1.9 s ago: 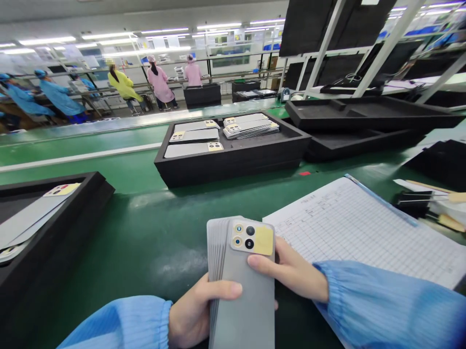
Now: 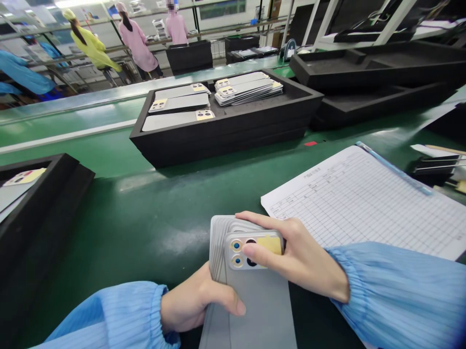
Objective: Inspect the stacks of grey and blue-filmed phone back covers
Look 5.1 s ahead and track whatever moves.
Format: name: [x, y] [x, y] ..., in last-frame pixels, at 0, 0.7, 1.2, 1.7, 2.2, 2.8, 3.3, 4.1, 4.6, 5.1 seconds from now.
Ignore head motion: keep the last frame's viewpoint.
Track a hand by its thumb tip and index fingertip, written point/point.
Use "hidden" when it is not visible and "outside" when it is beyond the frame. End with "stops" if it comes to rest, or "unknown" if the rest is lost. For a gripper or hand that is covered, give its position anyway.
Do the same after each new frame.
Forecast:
stack of grey phone back covers: [250, 293] [249, 294] [249, 294] [250, 292] [249, 292] [233, 287] [234, 275] [247, 293] stops
second stack of grey phone back covers: hidden hidden hidden hidden hidden [257, 279] [286, 232] [300, 295] stops
left hand: [244, 318]/[266, 262] [244, 317]/[266, 261] [243, 319]/[266, 266] [247, 314]/[266, 264] [248, 314]/[268, 266] [231, 250]/[249, 243] [229, 250]/[250, 248] [258, 298]/[275, 269] [256, 305]/[277, 278] [254, 294]/[270, 263]
right hand: [243, 249]/[235, 221] [251, 240]/[235, 221] [254, 234]/[235, 220] [252, 229]/[234, 217] [252, 227]/[234, 217] [248, 240]/[240, 209] [279, 195]/[266, 191] [250, 233]/[238, 214] [261, 223]/[239, 214] [249, 257]/[242, 208]

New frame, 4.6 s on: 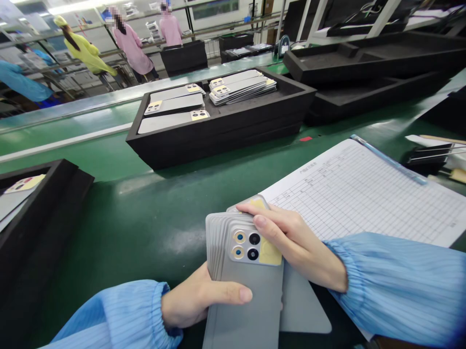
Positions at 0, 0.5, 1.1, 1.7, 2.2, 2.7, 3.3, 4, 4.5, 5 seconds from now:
stack of grey phone back covers: [245, 286] [244, 284] [241, 279] [233, 282] [236, 277] [238, 280] [242, 280] [223, 265] [229, 281] [233, 278]
second stack of grey phone back covers: [297, 286] [296, 285] [295, 286] [304, 291] [291, 226] [295, 281] [299, 285] [352, 220] [296, 215] [287, 274]
left hand: [254, 297]/[274, 271] [252, 287]/[268, 257] [243, 271]/[254, 237] [226, 249]/[244, 245] [233, 255]/[257, 250] [236, 256]/[255, 242] [211, 243]/[248, 239] [217, 237]/[230, 238] [215, 232]/[252, 248] [216, 236]/[249, 238]
right hand: [257, 218]/[235, 210] [246, 251]/[238, 204] [243, 252]/[239, 201] [247, 244]/[240, 206] [291, 182]/[288, 146] [257, 237]/[241, 221] [250, 242]/[240, 224] [342, 175]/[324, 165] [293, 176]/[271, 166] [253, 222]/[252, 240]

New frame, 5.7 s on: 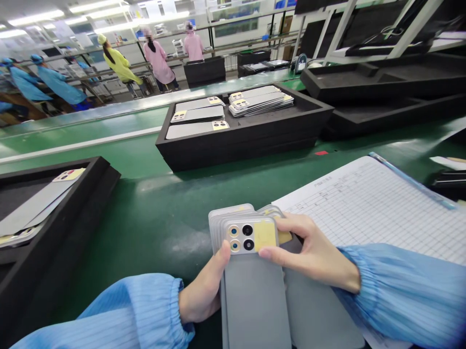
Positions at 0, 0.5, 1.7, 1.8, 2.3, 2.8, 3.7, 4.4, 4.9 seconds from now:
stack of grey phone back covers: [253, 282] [251, 286] [247, 279] [248, 281] [251, 285] [246, 281] [255, 294] stops
second stack of grey phone back covers: [313, 291] [321, 297] [299, 258] [301, 264] [318, 281] [307, 220] [311, 296] stops
left hand: [231, 241]/[263, 243] [243, 249]/[262, 243] [245, 253]/[265, 250] [246, 254]/[262, 245] [241, 246]/[252, 228] [246, 258]/[267, 255] [268, 280]/[285, 269] [263, 281]/[281, 276] [260, 276]/[281, 274]
right hand: [260, 250]/[262, 250] [260, 253]/[262, 250] [276, 216]/[263, 220] [271, 226]/[264, 225] [261, 240]/[265, 242] [302, 188]/[295, 171] [254, 256]/[283, 239] [263, 229]/[284, 243] [264, 226]/[285, 245]

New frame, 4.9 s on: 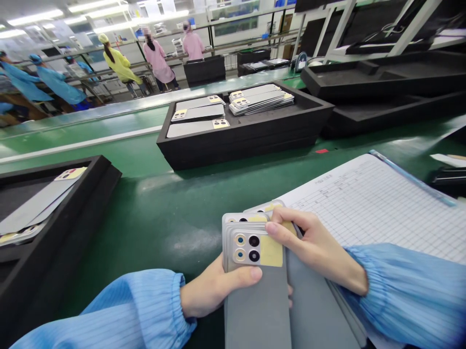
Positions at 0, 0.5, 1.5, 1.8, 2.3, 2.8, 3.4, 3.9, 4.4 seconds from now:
stack of grey phone back covers: [256, 288] [257, 287] [244, 280] [245, 278] [252, 279] [256, 282] [257, 282] [248, 278] [254, 281]
second stack of grey phone back covers: [313, 289] [315, 295] [310, 295] [302, 238] [300, 265] [309, 290] [313, 290] [306, 237] [305, 270]
left hand: [261, 272]/[281, 270] [261, 269]/[282, 259] [241, 242]/[250, 228] [236, 247]/[261, 248] [249, 255]/[266, 246] [247, 257]/[264, 239] [235, 238]/[257, 228] [244, 246]/[264, 243] [251, 256]/[263, 249]
right hand: [264, 223]/[285, 241] [257, 244]/[265, 244] [254, 248]/[259, 238] [290, 192]/[294, 182] [272, 218]/[264, 223] [258, 258]/[257, 239] [255, 251]/[256, 235] [288, 195]/[282, 181] [271, 221]/[263, 233]

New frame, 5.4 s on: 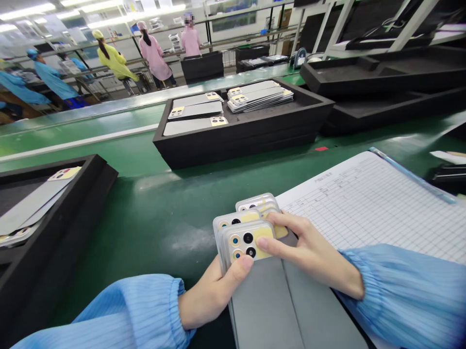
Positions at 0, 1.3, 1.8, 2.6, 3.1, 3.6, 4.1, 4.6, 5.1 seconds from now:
stack of grey phone back covers: [258, 286] [258, 288] [243, 283] [254, 283] [257, 289] [257, 288] [257, 288] [249, 288] [249, 282]
second stack of grey phone back covers: [313, 289] [316, 290] [293, 248] [300, 261] [309, 286] [309, 285] [309, 286] [311, 283] [302, 237]
left hand: [249, 253]/[259, 228] [251, 261]/[253, 221] [236, 245]/[243, 223] [244, 253]/[242, 221] [253, 260]/[254, 225] [242, 257]/[253, 227] [236, 254]/[261, 234] [242, 256]/[250, 226] [249, 259]/[269, 258]
right hand: [258, 239]/[266, 245] [263, 235]/[275, 250] [275, 217]/[267, 200] [273, 221]/[266, 229] [262, 262]/[246, 227] [259, 259]/[245, 227] [261, 257]/[244, 224] [261, 249]/[253, 230] [294, 195]/[284, 173]

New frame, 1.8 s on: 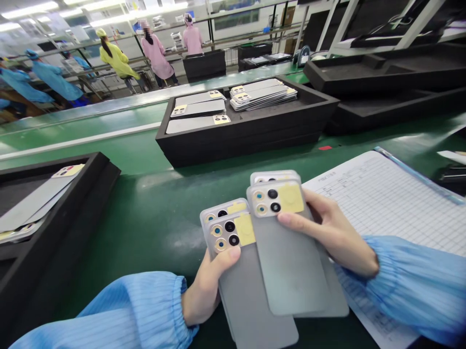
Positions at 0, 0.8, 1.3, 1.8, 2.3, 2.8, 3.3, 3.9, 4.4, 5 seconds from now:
stack of grey phone back covers: [246, 281] [257, 282] [260, 287] [260, 286] [260, 286] [252, 286] [252, 280] [255, 281] [257, 289] [271, 241]
second stack of grey phone back covers: [297, 247] [304, 260] [313, 286] [313, 285] [313, 286] [315, 282] [306, 236] [305, 264] [310, 285] hidden
left hand: [239, 243]/[246, 221] [247, 252]/[244, 220] [256, 258]/[257, 223] [245, 256]/[256, 225] [239, 253]/[265, 233] [245, 255]/[253, 224] [252, 257]/[272, 257] [259, 264]/[272, 252] [261, 264]/[272, 266] [255, 217]/[232, 193]
right hand: [278, 216]/[270, 199] [277, 219]/[269, 228] [265, 261]/[249, 226] [262, 258]/[248, 226] [264, 255]/[247, 222] [264, 248]/[256, 229] [299, 193]/[288, 172] [277, 220]/[268, 224] [263, 256]/[266, 236] [262, 219]/[264, 161]

